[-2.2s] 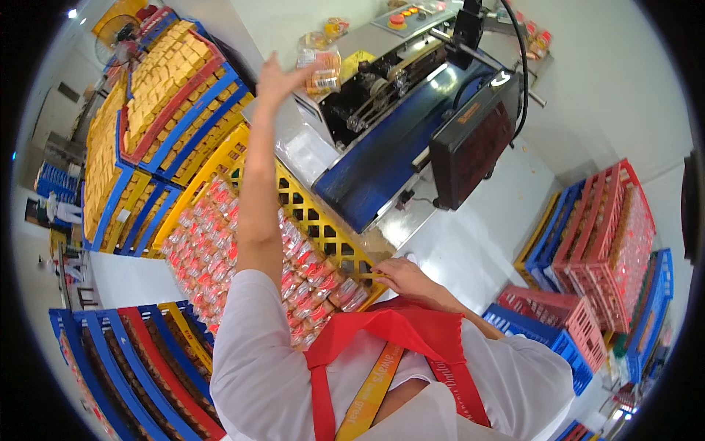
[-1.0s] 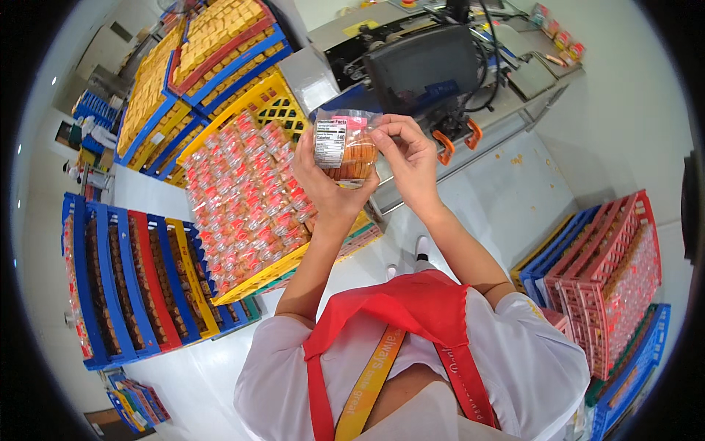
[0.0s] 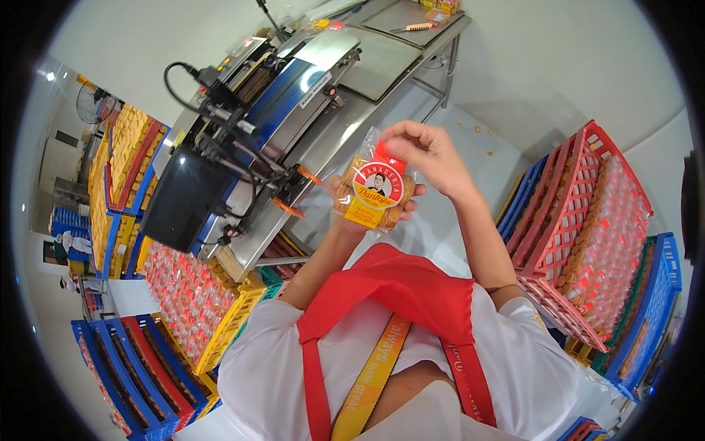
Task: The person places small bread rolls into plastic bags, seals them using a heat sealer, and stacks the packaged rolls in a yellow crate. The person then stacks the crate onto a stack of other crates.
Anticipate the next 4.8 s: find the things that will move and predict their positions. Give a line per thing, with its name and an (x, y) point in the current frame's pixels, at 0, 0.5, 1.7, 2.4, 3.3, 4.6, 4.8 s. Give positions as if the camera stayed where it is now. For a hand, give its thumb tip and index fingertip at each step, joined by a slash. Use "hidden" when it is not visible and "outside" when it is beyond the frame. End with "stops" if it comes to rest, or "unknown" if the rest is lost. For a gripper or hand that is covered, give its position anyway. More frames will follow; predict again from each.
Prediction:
clear bag of round biscuits with red and yellow label: (374, 185) (430, 71) (426, 19) (382, 21) (385, 9) (310, 163) (294, 271)
left hand: (333, 174)/(405, 163) (415, 55)/(413, 55) (404, 10)/(408, 14) (378, 21)/(366, 24) (369, 12)/(370, 13) (326, 179)/(315, 160) (310, 276)/(288, 271)
right hand: (391, 135)/(384, 142) (431, 45)/(434, 52) (417, 6)/(419, 12) (367, 9)/(370, 12) outside/(374, 1) (339, 146)/(329, 140) (309, 244)/(295, 241)

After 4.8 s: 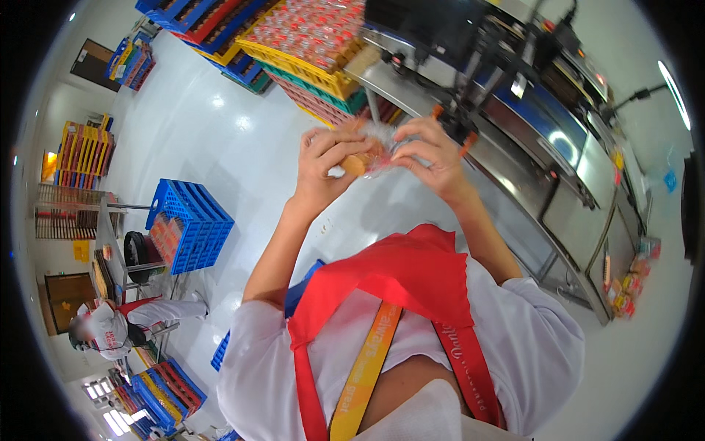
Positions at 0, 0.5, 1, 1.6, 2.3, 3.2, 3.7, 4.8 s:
clear bag of round biscuits with red and yellow label: (365, 152) (276, 92) outside (403, 15) hidden hidden hidden hidden
clear bag of round biscuits with red and yellow label: (616, 289) (616, 289) (616, 289) (616, 289) (616, 289) (616, 289) (617, 285) (642, 186)
left hand: (360, 167)/(364, 145) (252, 76)/(245, 68) (277, 50)/(274, 47) (282, 53)/(281, 51) (331, 98)/(336, 96) (548, 236)/(546, 241) (594, 250)/(595, 247) (633, 148)/(636, 164)
right hand: (396, 167)/(398, 153) (281, 86)/(291, 94) outside (387, 6)/(408, 6) (308, 132)/(311, 131) (600, 285)/(605, 288) (623, 281)/(624, 284) (660, 187)/(654, 189)

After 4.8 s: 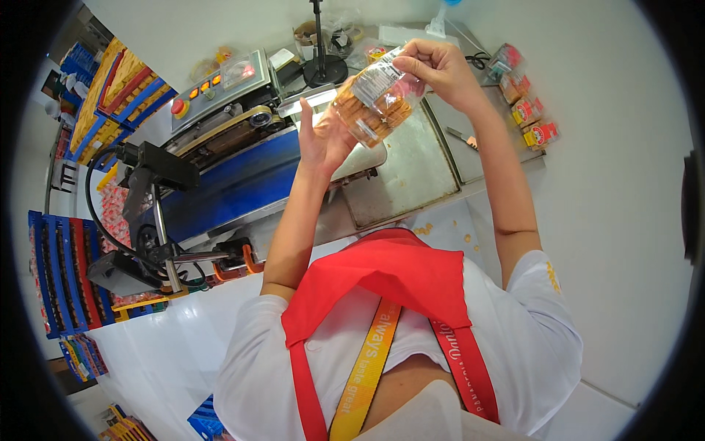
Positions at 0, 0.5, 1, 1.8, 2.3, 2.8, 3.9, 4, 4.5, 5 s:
clear bag of round biscuits with red and yellow label: (376, 100) (390, 77) (402, 48) (356, 79) (320, 96) (328, 99) (340, 128) (336, 130) (343, 126) (344, 125)
left hand: (313, 95)/(356, 81) (363, 93)/(342, 47) (418, 57)/(391, 42) (334, 73)/(328, 65) (325, 104)/(303, 91) (319, 117)/(312, 109) (312, 113)/(314, 108) stops
right hand: (396, 63)/(398, 72) (424, 71)/(403, 73) (427, 66)/(421, 66) (375, 57)/(392, 17) (339, 138)/(351, 94) (348, 114)/(354, 87) (357, 101)/(350, 102) (356, 101)/(349, 102) (350, 98)/(348, 95) (352, 95)/(350, 93)

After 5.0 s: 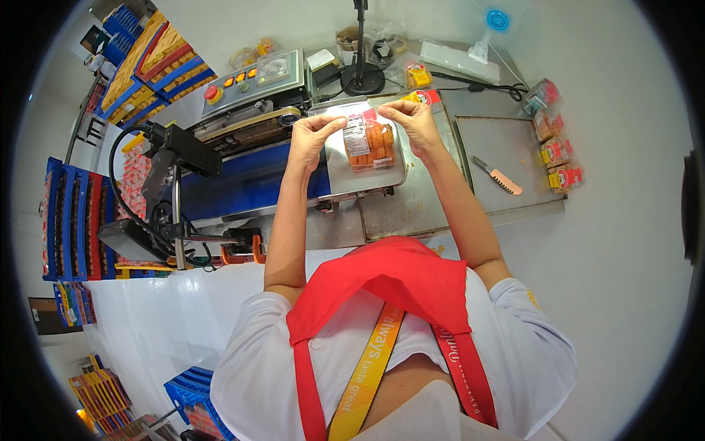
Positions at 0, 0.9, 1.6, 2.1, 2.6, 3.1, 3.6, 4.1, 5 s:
clear bag of round biscuits with red and yellow label: (369, 141) (374, 145) (362, 150) (377, 148) (364, 134) (367, 133) (354, 143) (314, 146) (220, 171)
left hand: (344, 122)/(344, 119) (352, 128)/(350, 118) (346, 134)/(347, 128) (351, 128)/(346, 112) (332, 106)/(328, 99) (327, 109)/(329, 105) (323, 152)/(312, 129) (293, 165)/(281, 141) (434, 161)/(440, 140)
right hand: (382, 111)/(381, 108) (387, 116)/(388, 110) (385, 126)/(384, 127) (390, 119)/(390, 115) (365, 102)/(376, 93) (354, 110)/(359, 107) (317, 127)/(317, 116) (314, 122)/(316, 111) (554, 157)/(560, 153)

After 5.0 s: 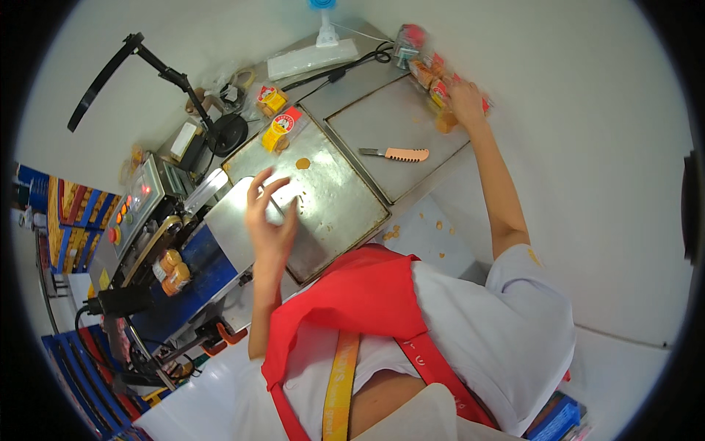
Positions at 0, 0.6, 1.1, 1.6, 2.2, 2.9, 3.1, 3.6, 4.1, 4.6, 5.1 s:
clear bag of round biscuits with red and yellow label: (454, 114) (283, 149) (206, 198) (210, 201) (217, 209) (225, 218) (228, 219) (227, 211) (233, 217) (235, 199) (222, 214)
left hand: (296, 203)/(288, 181) (264, 138)/(267, 123) (199, 190)/(214, 174) (212, 213)/(197, 209) (205, 211)/(204, 212) (202, 214)/(201, 211) (202, 214)/(201, 212) (203, 211)/(201, 207) (201, 209)/(189, 206) (206, 195)/(203, 189) (210, 235)/(195, 222)
right hand: (444, 98)/(449, 91) (315, 120)/(321, 111) (193, 173)/(197, 141) (230, 196)/(232, 175) (220, 186)/(219, 180) (225, 187)/(222, 190) (227, 188)/(222, 191) (225, 187)/(222, 186) (223, 184)/(229, 164) (220, 178)/(222, 173) (199, 216)/(200, 200)

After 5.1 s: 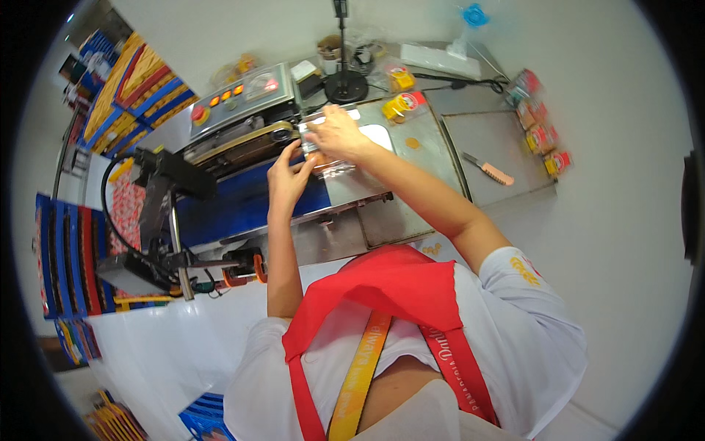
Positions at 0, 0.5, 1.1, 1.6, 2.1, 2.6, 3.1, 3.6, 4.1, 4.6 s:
clear bag of round biscuits with red and yellow label: (326, 149) (288, 157) (240, 179) (240, 179) (240, 179) (240, 179) (240, 179) (240, 179) hidden hidden
clear bag of round biscuits with red and yellow label: (556, 162) (556, 162) (552, 153) (463, 112) (408, 134) (402, 149) (357, 101) (353, 122) (355, 124) (358, 137)
left hand: (311, 159)/(298, 141) (276, 170)/(264, 154) (304, 147)/(292, 129) (442, 122)/(429, 86) (394, 129)/(375, 106) (382, 124)/(390, 127) (333, 108)/(353, 98) (340, 131)/(324, 121) (332, 121)/(328, 119) (335, 129)/(334, 127)
right hand: (306, 138)/(310, 126) (401, 106)/(399, 97) (550, 138)/(554, 141) (474, 80)/(465, 86) (419, 117)/(407, 106) (405, 105)/(406, 124) (373, 126)/(391, 77) (369, 119)/(373, 107) (372, 110)/(371, 107) (372, 117)/(370, 117)

